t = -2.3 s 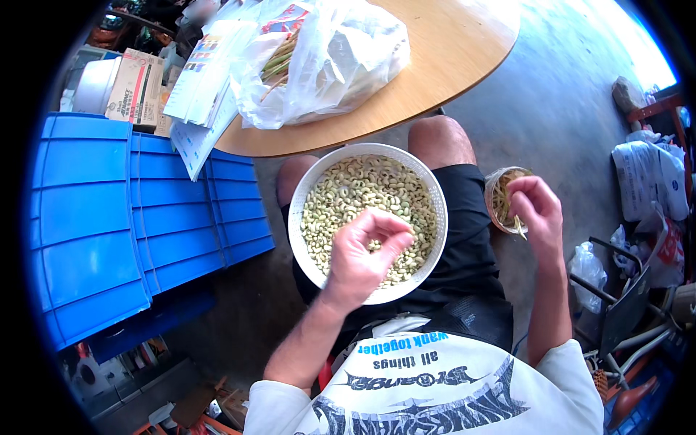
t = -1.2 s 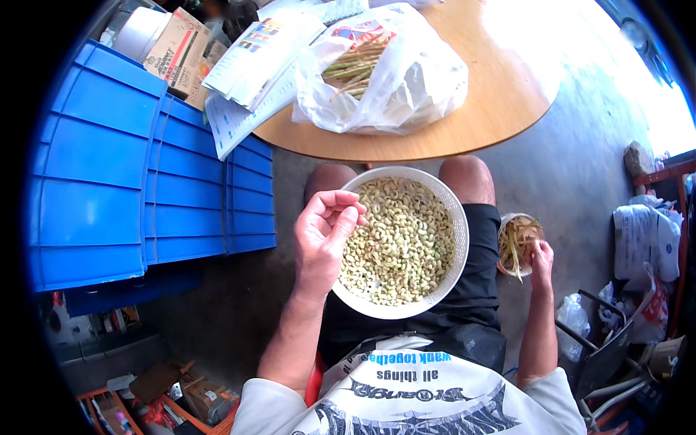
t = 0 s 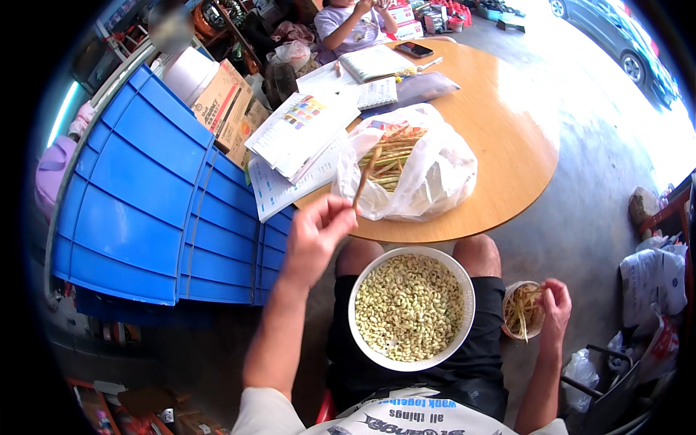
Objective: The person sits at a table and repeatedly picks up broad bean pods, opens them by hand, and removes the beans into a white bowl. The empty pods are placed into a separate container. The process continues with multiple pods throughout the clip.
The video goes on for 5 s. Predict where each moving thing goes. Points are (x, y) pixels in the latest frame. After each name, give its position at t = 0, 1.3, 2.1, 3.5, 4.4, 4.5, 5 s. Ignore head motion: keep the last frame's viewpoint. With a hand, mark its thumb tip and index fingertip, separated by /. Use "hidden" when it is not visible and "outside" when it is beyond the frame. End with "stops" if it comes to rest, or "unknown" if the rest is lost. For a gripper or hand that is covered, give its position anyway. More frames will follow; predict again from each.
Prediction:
long tan-brown bean pod: (364, 181) (424, 313) (423, 317) (430, 324) (435, 335) stops
left hand: (356, 213)/(359, 213) (423, 298)/(422, 295) (424, 296)/(421, 296) (414, 291)/(417, 297) stops
right hand: (548, 291)/(546, 285) (426, 306)/(432, 303) (431, 296)/(439, 303) (433, 296)/(434, 288) (427, 294)/(428, 292) (426, 295)/(425, 293) (423, 299)/(427, 293)

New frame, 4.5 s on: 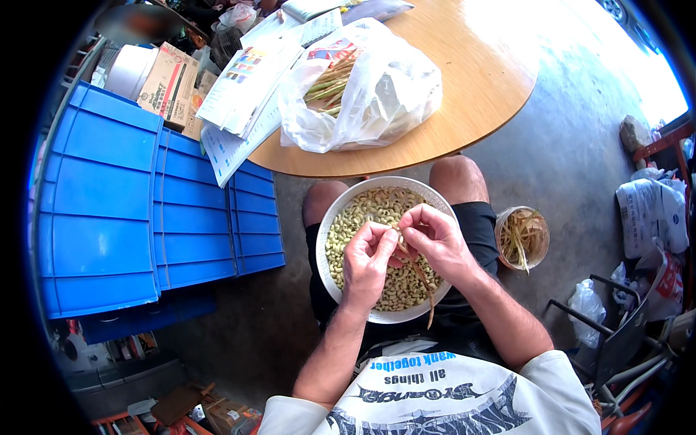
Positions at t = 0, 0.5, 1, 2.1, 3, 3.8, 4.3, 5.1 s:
long tan-brown bean pod: (422, 276) (421, 278) (401, 265) (404, 218) (406, 220) (403, 214) (415, 208) (563, 212)
left hand: (393, 232)/(397, 236) (389, 230)/(395, 236) (381, 225)/(386, 231) (405, 254)/(403, 247) (403, 244)/(399, 238) (401, 245)/(401, 244) (401, 251)/(405, 250) (334, 80)/(336, 71)
right hand: (404, 232)/(403, 229) (402, 236)/(406, 229) (410, 234)/(414, 226) (402, 238)/(405, 243) (409, 236)/(409, 239) (409, 234)/(411, 237) (416, 227)/(418, 230) (561, 214)/(560, 216)

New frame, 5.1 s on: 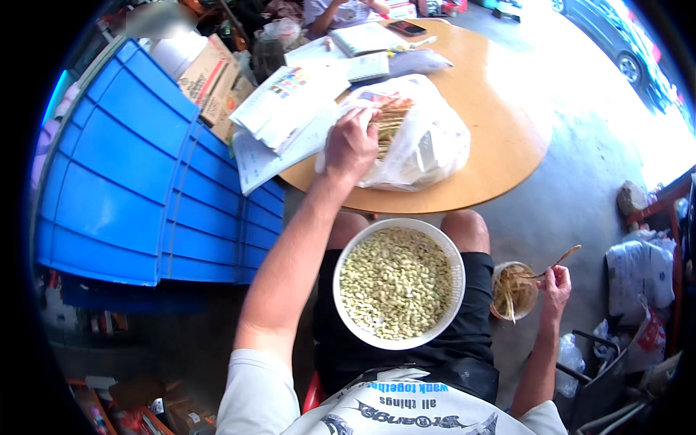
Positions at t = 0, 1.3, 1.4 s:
long green bean pod: hidden (418, 228) (421, 241)
left hand: (375, 125)/(378, 116) (414, 275)/(407, 267) (417, 281)/(409, 274)
right hand: (550, 268)/(550, 270) (454, 250)/(450, 244) (443, 252)/(442, 247)

